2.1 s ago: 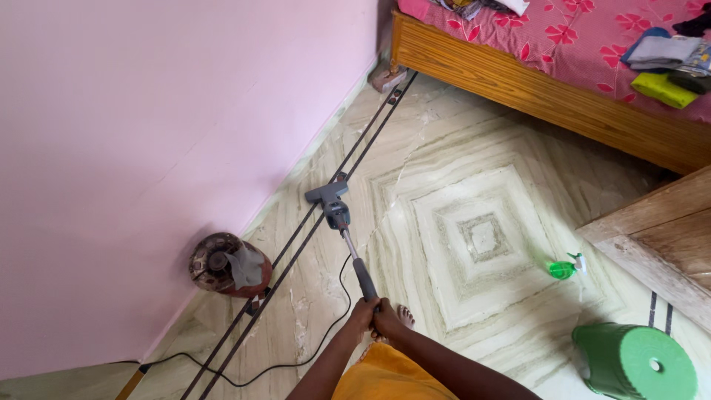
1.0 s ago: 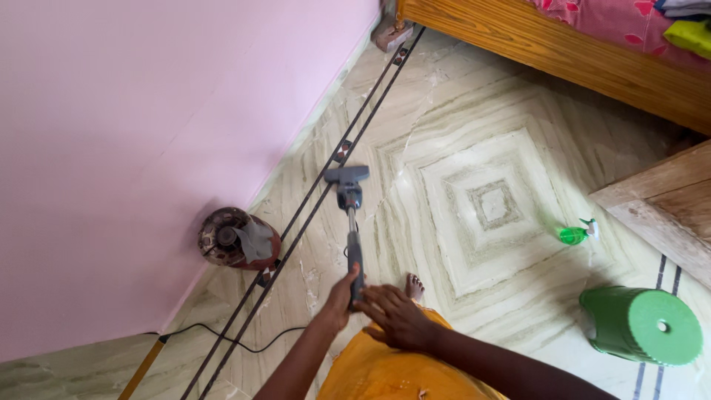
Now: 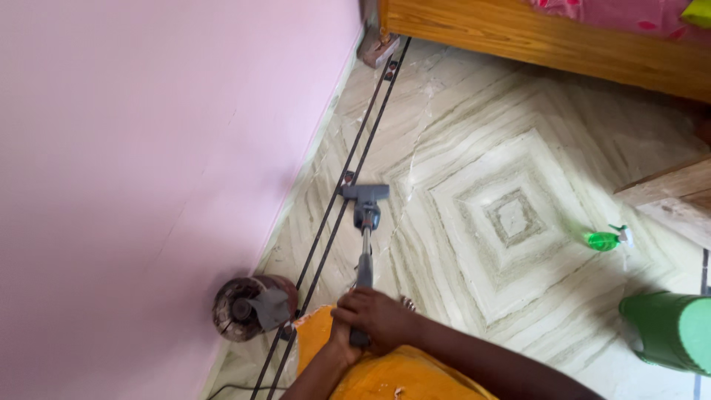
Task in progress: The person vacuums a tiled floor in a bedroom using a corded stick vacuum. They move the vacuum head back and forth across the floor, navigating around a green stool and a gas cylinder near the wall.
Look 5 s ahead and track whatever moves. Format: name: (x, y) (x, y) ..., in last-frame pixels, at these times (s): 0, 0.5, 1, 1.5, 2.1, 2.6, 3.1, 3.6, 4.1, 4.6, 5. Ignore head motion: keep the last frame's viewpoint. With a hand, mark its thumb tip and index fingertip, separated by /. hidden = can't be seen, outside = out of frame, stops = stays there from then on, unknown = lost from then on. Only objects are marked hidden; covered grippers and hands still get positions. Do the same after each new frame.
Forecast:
grey corded stick vacuum: (368, 228) (371, 177) (364, 182) (376, 162) (386, 164) (397, 168) (398, 167) (399, 216) (385, 171) (386, 261) (380, 235)
left hand: (352, 301)/(372, 301) (346, 238)/(366, 247) (312, 245)/(309, 232) (336, 227)/(357, 237) (356, 209)/(373, 232) (385, 211)/(402, 230) (399, 210)/(408, 229) (400, 262)/(410, 281) (390, 230)/(395, 243) (416, 323)/(423, 338) (405, 291)/(413, 301)
right hand: (364, 341)/(335, 311) (339, 266)/(322, 241) (302, 266)/(287, 233) (321, 249)/(312, 224) (340, 246)/(333, 211) (384, 242)/(386, 230) (419, 257)/(412, 258) (406, 298)/(400, 304) (382, 252)/(376, 259) (411, 352)/(402, 362) (399, 317)/(396, 330)

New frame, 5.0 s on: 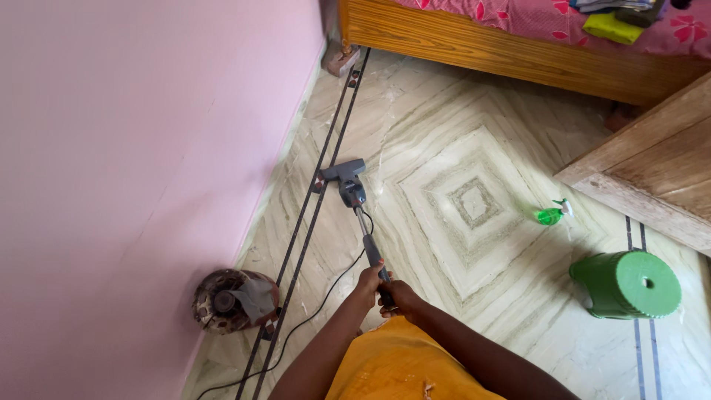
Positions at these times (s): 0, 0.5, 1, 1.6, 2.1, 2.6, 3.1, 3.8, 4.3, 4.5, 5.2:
grey corded stick vacuum: (357, 208) (368, 248) (383, 253) (388, 308) outside outside outside outside outside (350, 396) (360, 396)
left hand: (382, 259)/(390, 269) (417, 278)/(423, 283) (441, 295)/(441, 292) (462, 327)/(463, 328) outside outside outside outside outside outside outside
right hand: (380, 278)/(378, 292) (429, 295)/(426, 312) (459, 310)/(466, 323) (494, 359)/(484, 360) outside outside outside outside outside outside outside

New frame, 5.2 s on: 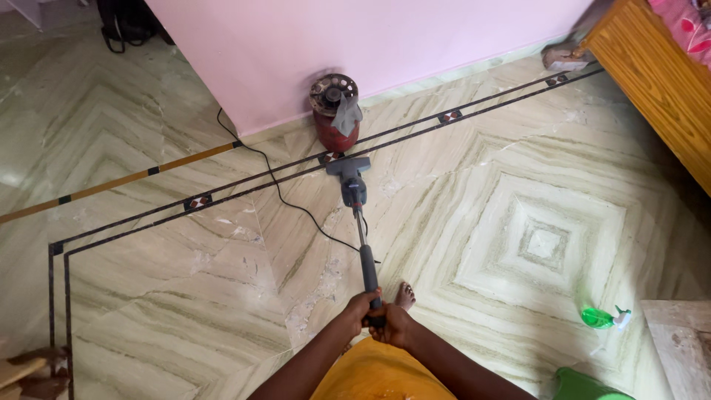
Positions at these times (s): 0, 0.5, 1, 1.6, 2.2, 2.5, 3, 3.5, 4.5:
grey corded stick vacuum: (357, 208) (361, 235) (352, 203) (357, 241) (379, 230) (418, 267) (404, 226) (432, 272) (418, 246)
left hand: (378, 288)/(383, 296) (382, 317)/(390, 326) (367, 272)/(372, 279) (388, 327)/(392, 332) (411, 290)/(412, 298) (461, 327)/(465, 341) (420, 288)/(422, 287) (451, 339)/(462, 343) (446, 311)/(457, 322)
right hand: (369, 310)/(367, 314) (381, 341)/(380, 345) (361, 293)/(357, 298) (388, 354)/(385, 354) (415, 313)/(414, 328) (480, 357)/(475, 367) (440, 319)/(435, 331) (477, 380)/(486, 361) (462, 346)/(455, 348)

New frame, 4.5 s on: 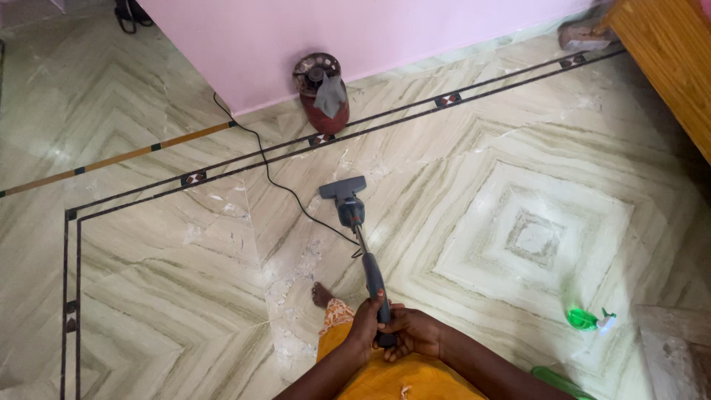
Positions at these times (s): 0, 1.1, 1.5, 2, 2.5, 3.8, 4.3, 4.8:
grey corded stick vacuum: (357, 227) (358, 202) (366, 221) (372, 203) (373, 214) (375, 198) (380, 221) (372, 183)
left hand: (379, 291)/(392, 303) (392, 261)/(396, 269) (402, 286)/(406, 292) (398, 270)/(396, 275) (415, 290)/(416, 294) (407, 260)/(411, 265) (397, 302)/(399, 306) (364, 266)/(363, 270)
right hand: (382, 323)/(378, 326) (378, 284)/(378, 287) (392, 307)/(389, 311) (385, 278)/(384, 283) (401, 304)/(402, 309) (393, 278)/(394, 278) (374, 328)/(375, 320) (342, 284)/(346, 274)

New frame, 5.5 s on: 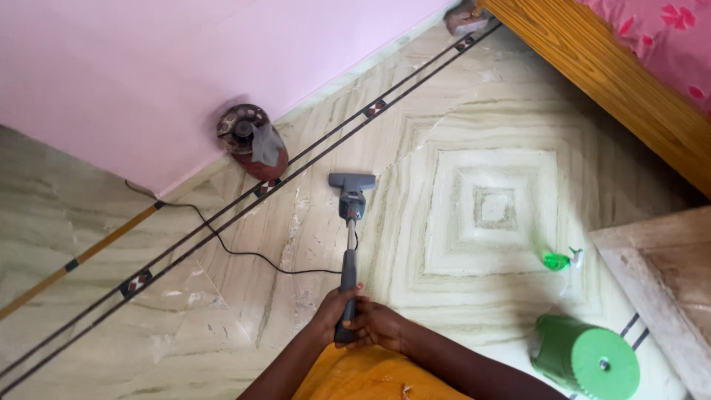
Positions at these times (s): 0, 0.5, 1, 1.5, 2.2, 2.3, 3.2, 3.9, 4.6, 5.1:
grey corded stick vacuum: (352, 220) (344, 214) (354, 191) (359, 213) (348, 193) (347, 209) (333, 196) (367, 234) (442, 374) outside
left hand: (358, 286)/(361, 293) (361, 279)/(365, 284) (358, 259)/(360, 267) (374, 272)/(379, 280) (348, 262)/(351, 268) (352, 280)/(357, 291) (339, 249)/(344, 259) (380, 278)/(381, 278) outside outside
right hand: (347, 320)/(342, 307) (347, 312)/(344, 314) (340, 286)/(339, 293) (365, 308)/(364, 304) (370, 280)/(367, 279) (370, 291)/(367, 285) (340, 304)/(344, 273) (364, 320)/(366, 324) outside outside

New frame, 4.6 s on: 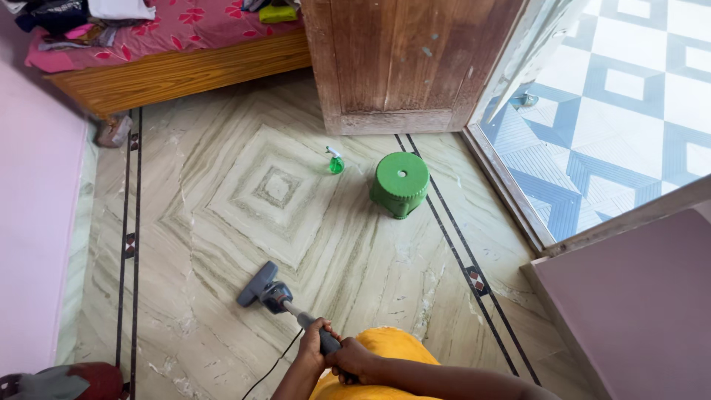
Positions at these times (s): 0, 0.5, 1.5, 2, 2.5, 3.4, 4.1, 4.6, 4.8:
grey corded stick vacuum: (288, 306) (329, 313) (321, 351) (324, 360) (327, 303) (324, 326) (325, 353) (323, 348) (329, 367)
left hand: (328, 319)/(325, 325) (352, 356)/(349, 364) outside outside (343, 359)/(350, 369) (343, 396)/outside outside outside outside
right hand: (326, 361)/(332, 363) outside/(337, 398) outside outside outside outside outside outside outside

